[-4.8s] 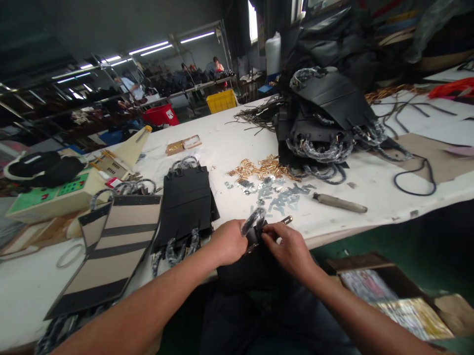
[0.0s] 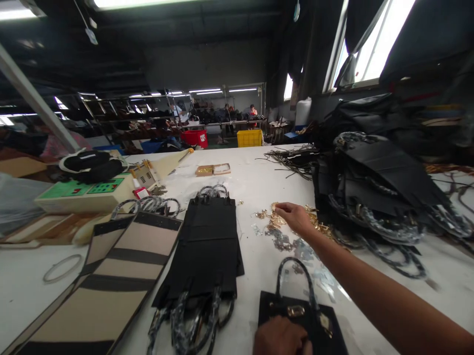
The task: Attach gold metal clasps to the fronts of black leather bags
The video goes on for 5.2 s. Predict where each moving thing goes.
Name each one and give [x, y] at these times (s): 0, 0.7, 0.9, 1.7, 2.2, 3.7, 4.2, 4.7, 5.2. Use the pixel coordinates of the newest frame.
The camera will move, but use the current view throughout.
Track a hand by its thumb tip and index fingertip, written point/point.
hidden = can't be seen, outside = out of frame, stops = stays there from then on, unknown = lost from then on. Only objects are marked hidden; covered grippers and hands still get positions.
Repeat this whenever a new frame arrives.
small gold metal clasp: [274, 207] [298, 317] [296, 321] [294, 313] [291, 315] [304, 329] [316, 333] [335, 329] [318, 329]
right hand: [277, 211]/[275, 210] [307, 324]/[304, 327] [303, 329]/[297, 333] [296, 321]/[297, 324] [296, 322]/[298, 325] [307, 341]/[298, 333] [324, 339]/[319, 331] [339, 338]/[327, 326] [321, 334]/[309, 320]

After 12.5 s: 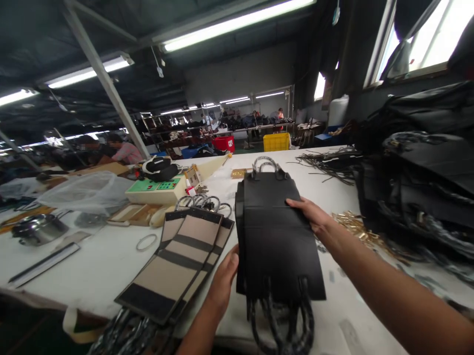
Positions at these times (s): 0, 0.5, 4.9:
stack of black leather bag panels with handles: [278, 237] [355, 314] hidden
right hand: [285, 202]/[283, 197] [422, 300]/[385, 268] [312, 221]/[310, 223]

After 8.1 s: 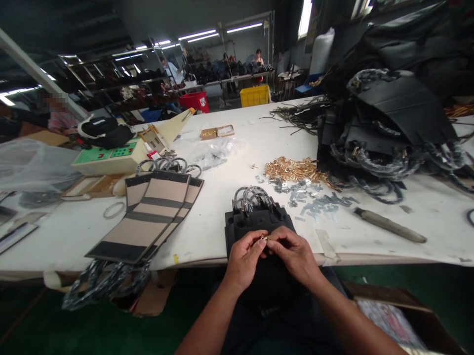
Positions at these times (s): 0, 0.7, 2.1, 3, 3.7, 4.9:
small gold metal clasp: [266, 239] [267, 238] [270, 232] [279, 229] [266, 220] [263, 220]
left hand: [265, 239]/[268, 234] [264, 240]/[268, 232] [242, 231]/[227, 217] [251, 225]/[255, 222] stops
right hand: [268, 242]/[270, 248] [271, 237]/[270, 240] [271, 234]/[269, 231] [277, 230]/[276, 220] [268, 223]/[264, 219] [269, 222]/[260, 222]

